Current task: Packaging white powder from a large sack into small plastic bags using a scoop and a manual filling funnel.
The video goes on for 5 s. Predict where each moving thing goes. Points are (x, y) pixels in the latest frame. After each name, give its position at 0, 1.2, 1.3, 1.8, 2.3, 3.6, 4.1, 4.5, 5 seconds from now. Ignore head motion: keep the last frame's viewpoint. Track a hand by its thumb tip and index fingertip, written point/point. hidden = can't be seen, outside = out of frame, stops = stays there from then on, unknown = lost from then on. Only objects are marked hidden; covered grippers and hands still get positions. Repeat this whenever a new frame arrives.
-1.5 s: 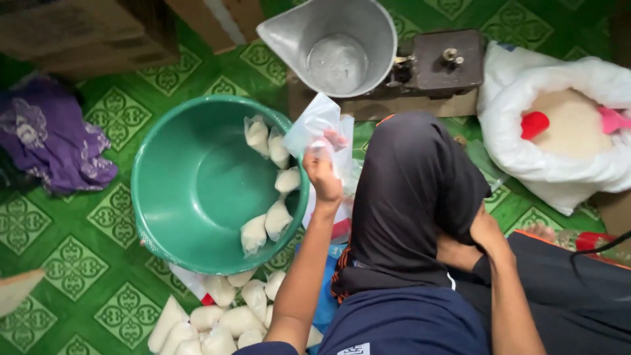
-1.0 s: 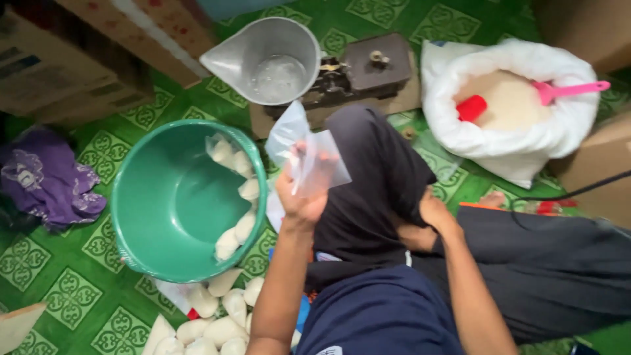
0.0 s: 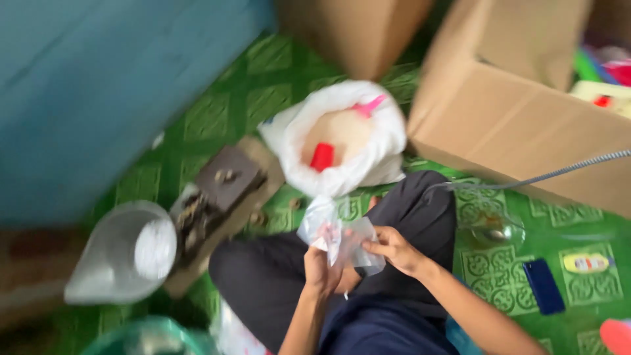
small clear plastic bag: (361, 246) (422, 179) (411, 185) (406, 179) (380, 149) (376, 148) (370, 157) (365, 167) (347, 171)
spare clear plastic bag: (319, 223) hidden hidden hidden (340, 209) stops
left hand: (323, 230)/(330, 225) (377, 196)/(373, 175) (382, 197)/(376, 176) (376, 187)/(376, 181) (366, 167)/(365, 163) (391, 172)/(380, 172) (378, 174)/(375, 175) (371, 178)/(368, 178) (343, 189)/(346, 194)
right hand: (363, 245)/(360, 240) (420, 188)/(422, 176) (424, 191)/(426, 180) (416, 186)/(421, 174) (388, 156)/(414, 129) (405, 163)/(402, 165) (395, 167)/(391, 164) (381, 173)/(380, 169) (378, 176)/(376, 175)

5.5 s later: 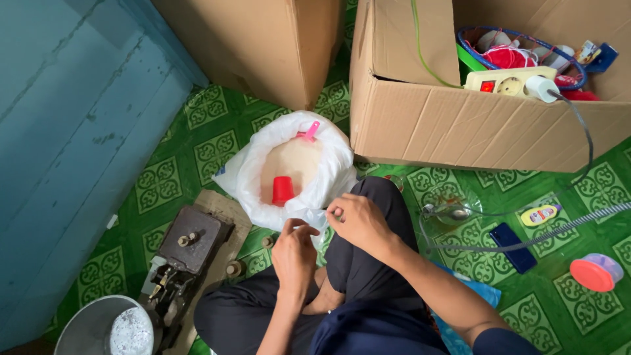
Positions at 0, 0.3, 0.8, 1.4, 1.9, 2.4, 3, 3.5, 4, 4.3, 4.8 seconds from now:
small clear plastic bag: (308, 217) (309, 229) (283, 247) (269, 266) (264, 247) (254, 234) (265, 205) (270, 192) stops
red plastic cup: (283, 190) (283, 190) (283, 190) (288, 190) (288, 156) (287, 179) (301, 161) (272, 165) (261, 174) (260, 174) (288, 155)
left hand: (307, 238)/(316, 237) (302, 234)/(306, 225) (285, 267)/(284, 243) (274, 277)/(270, 257) (267, 257)/(264, 240) (262, 245)/(257, 224) (270, 214)/(263, 195) (279, 197)/(263, 179) (279, 192)/(263, 177) (278, 192)/(263, 178) (277, 201)/(262, 183)
right hand: (331, 215)/(335, 215) (323, 227)/(322, 226) (304, 235)/(306, 237) (291, 203)/(288, 175) (286, 171)/(297, 143) (285, 190)/(295, 171) (300, 166)/(317, 149) (270, 182)/(283, 144) (259, 197)/(268, 151) (260, 197)/(269, 151) (283, 163)/(303, 139)

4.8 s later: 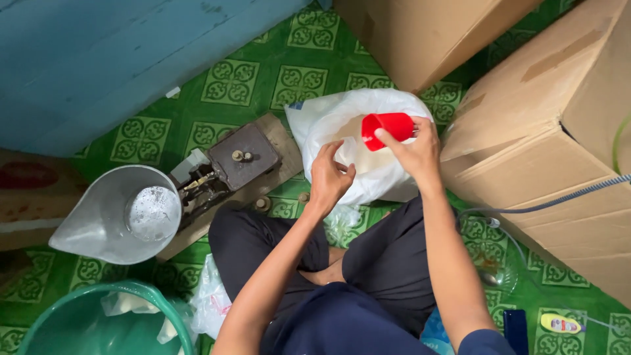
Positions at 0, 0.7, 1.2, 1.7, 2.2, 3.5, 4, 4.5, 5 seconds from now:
red plastic cup: (386, 129) (370, 137) (355, 145) (387, 133) (394, 129) (378, 135) (375, 134) (373, 134) (395, 123)
left hand: (350, 168)/(343, 142) (336, 166)/(339, 145) (334, 168)/(338, 147) (347, 165)/(342, 139) (353, 155)/(352, 142) (357, 154)/(352, 136) (355, 153)/(351, 137) (353, 155)/(349, 138) (344, 160)/(344, 140)
right hand: (377, 135)/(407, 121) (362, 150)/(382, 130) (339, 153)/(358, 147) (385, 138)/(406, 128) (393, 129)/(413, 123) (355, 151)/(397, 118) (353, 153)/(394, 114) (353, 151)/(392, 118) (386, 125)/(415, 118)

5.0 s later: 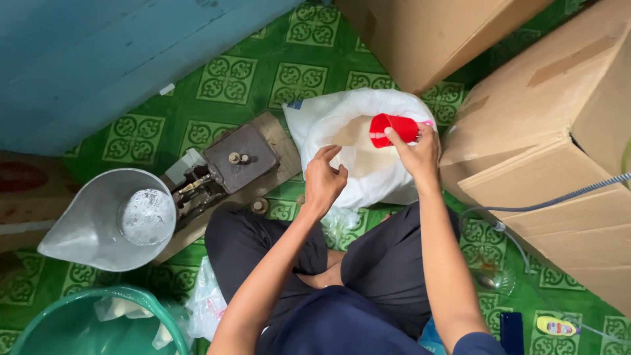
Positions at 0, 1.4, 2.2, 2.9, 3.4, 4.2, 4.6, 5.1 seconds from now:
small clear plastic bag: (343, 160) (338, 163) (295, 185) (162, 201) (187, 199) (189, 206) (190, 197) (159, 204)
red plastic cup: (393, 130) (361, 158) (361, 158) (361, 158) (361, 158) (361, 158) (361, 158) (365, 147)
left hand: (341, 169)/(341, 148) (334, 173)/(342, 158) (268, 200)/(280, 177) (133, 234)/(129, 210) (172, 222)/(167, 201) (189, 230)/(176, 221) (198, 218)/(189, 211) (295, 208)/(291, 189)
right hand: (384, 132)/(413, 126) (356, 163)/(356, 160) (315, 198)/(311, 189) (369, 214)/(365, 214) (356, 222)/(353, 222) (348, 226)/(345, 227) (364, 203)/(363, 205) (365, 159)/(378, 137)

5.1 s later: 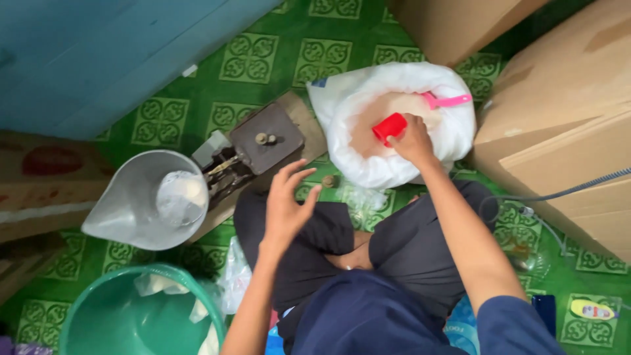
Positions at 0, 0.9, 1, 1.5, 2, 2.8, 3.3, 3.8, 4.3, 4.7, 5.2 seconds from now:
red plastic cup: (389, 128) (393, 124) (398, 120) (393, 97) (379, 88) (396, 112) (422, 107) (423, 107) (291, 131) (201, 160) (175, 177)
large white sack of powder: (394, 123) (398, 123) (398, 118) (403, 114) (399, 110) (395, 117) stops
left hand: (319, 190)/(315, 170) (353, 144)/(344, 142) (357, 139)/(350, 135) (362, 130)/(354, 125) (354, 128)/(339, 123) (333, 170)/(323, 149) (297, 211)/(291, 198) (271, 219)/(237, 212) (270, 214)/(239, 211) stops
right hand: (389, 141)/(403, 118) (382, 140)/(408, 116) (386, 137)/(413, 113) (390, 119)/(408, 83) (386, 110)/(390, 72) (386, 130)/(410, 106) (421, 119)/(439, 104) (420, 119)/(445, 101) (295, 143)/(311, 108) (208, 183)/(211, 133) (192, 200)/(174, 151)

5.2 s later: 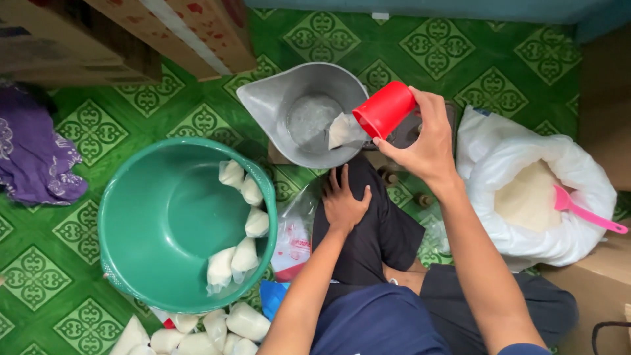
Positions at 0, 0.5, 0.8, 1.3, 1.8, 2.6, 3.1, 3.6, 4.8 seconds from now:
red plastic cup: (385, 109) (378, 109) (376, 107) (387, 108) (450, 137) (547, 208) (520, 199) stops
right hand: (375, 140)/(410, 88) (369, 139)/(401, 85) (371, 138)/(402, 84) (376, 135)/(413, 90) (448, 155)/(472, 134) (518, 214)/(572, 211) (534, 209)/(538, 213) (408, 153)/(417, 139) (361, 112)/(362, 106)

